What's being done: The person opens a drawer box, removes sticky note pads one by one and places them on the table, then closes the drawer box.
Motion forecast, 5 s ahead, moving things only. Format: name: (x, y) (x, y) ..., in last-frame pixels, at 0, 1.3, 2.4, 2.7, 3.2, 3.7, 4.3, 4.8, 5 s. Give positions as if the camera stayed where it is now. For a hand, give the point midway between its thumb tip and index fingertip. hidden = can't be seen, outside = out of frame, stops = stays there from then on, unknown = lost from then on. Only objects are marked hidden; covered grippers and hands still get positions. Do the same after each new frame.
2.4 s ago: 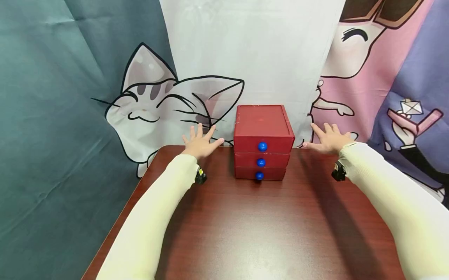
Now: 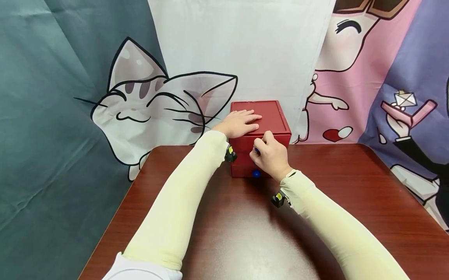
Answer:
red drawer with blue knob: (259, 144) (262, 152) (263, 156) (262, 156) (262, 159) (263, 162) stops
right hand: (257, 148) (258, 160) (259, 164) (259, 164) (260, 167) (260, 170) (261, 174) (260, 172) (262, 161)

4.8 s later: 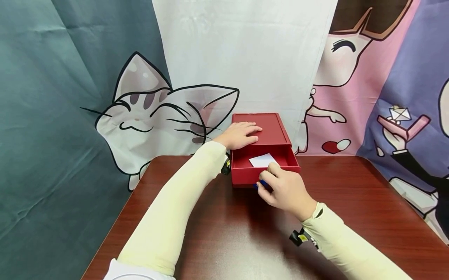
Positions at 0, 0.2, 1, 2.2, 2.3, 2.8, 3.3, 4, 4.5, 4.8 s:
pale lavender sticky note pad: (263, 161) (263, 161) (261, 162) (267, 154) (271, 153) (292, 130) (304, 135) (301, 166) (298, 185) (298, 182)
right hand: (261, 181) (263, 170) (261, 166) (261, 156) (266, 153) (294, 128) (306, 135) (299, 182) (288, 189) (285, 187)

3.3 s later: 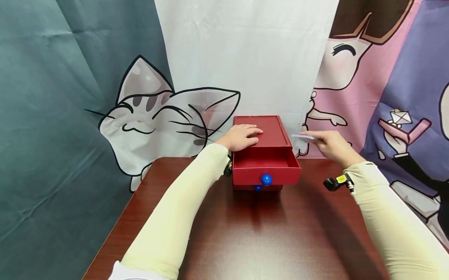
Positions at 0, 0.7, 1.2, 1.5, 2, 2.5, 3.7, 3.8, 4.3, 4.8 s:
red drawer with blue knob: (267, 174) (267, 174) (267, 174) (267, 174) (267, 174) (267, 174) (266, 174) (266, 172) (263, 165) (262, 159)
pale lavender sticky note pad: (304, 137) (300, 167) (298, 186) stops
right hand: (307, 138) (300, 184) (289, 191) (286, 190) (287, 183) (303, 167) (259, 183) (259, 181) (259, 180) (256, 179)

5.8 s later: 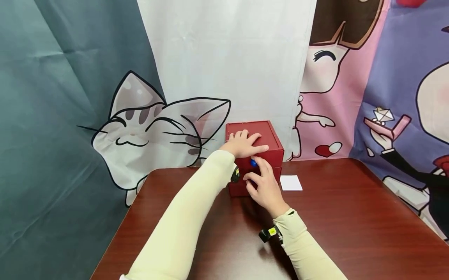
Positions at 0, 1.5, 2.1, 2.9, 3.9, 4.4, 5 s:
red drawer with blue knob: (252, 176) (255, 179) (257, 184) (258, 189) stops
right hand: (248, 180) (251, 182) (254, 188) (255, 193) stops

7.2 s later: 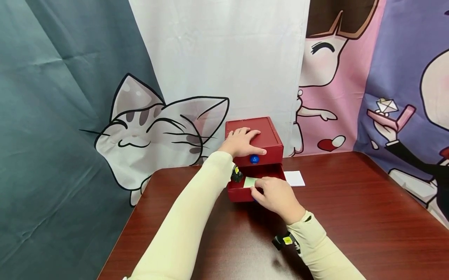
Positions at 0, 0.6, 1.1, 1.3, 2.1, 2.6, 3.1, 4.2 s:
pale green sticky note pad: (252, 183) (252, 183) (254, 183) (253, 184) (253, 183) (266, 173) (299, 158) (319, 176)
right hand: (255, 191) (259, 181) (264, 185) (264, 185) (263, 184) (275, 176) (308, 167) (326, 181)

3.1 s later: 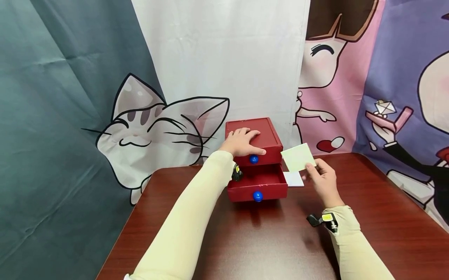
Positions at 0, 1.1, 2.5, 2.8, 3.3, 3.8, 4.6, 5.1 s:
pale green sticky note pad: (298, 158) (317, 176) (315, 178) (319, 178) stops
right hand: (307, 167) (325, 181) (327, 184) (320, 177) (287, 175) (268, 193) (257, 202) (257, 198)

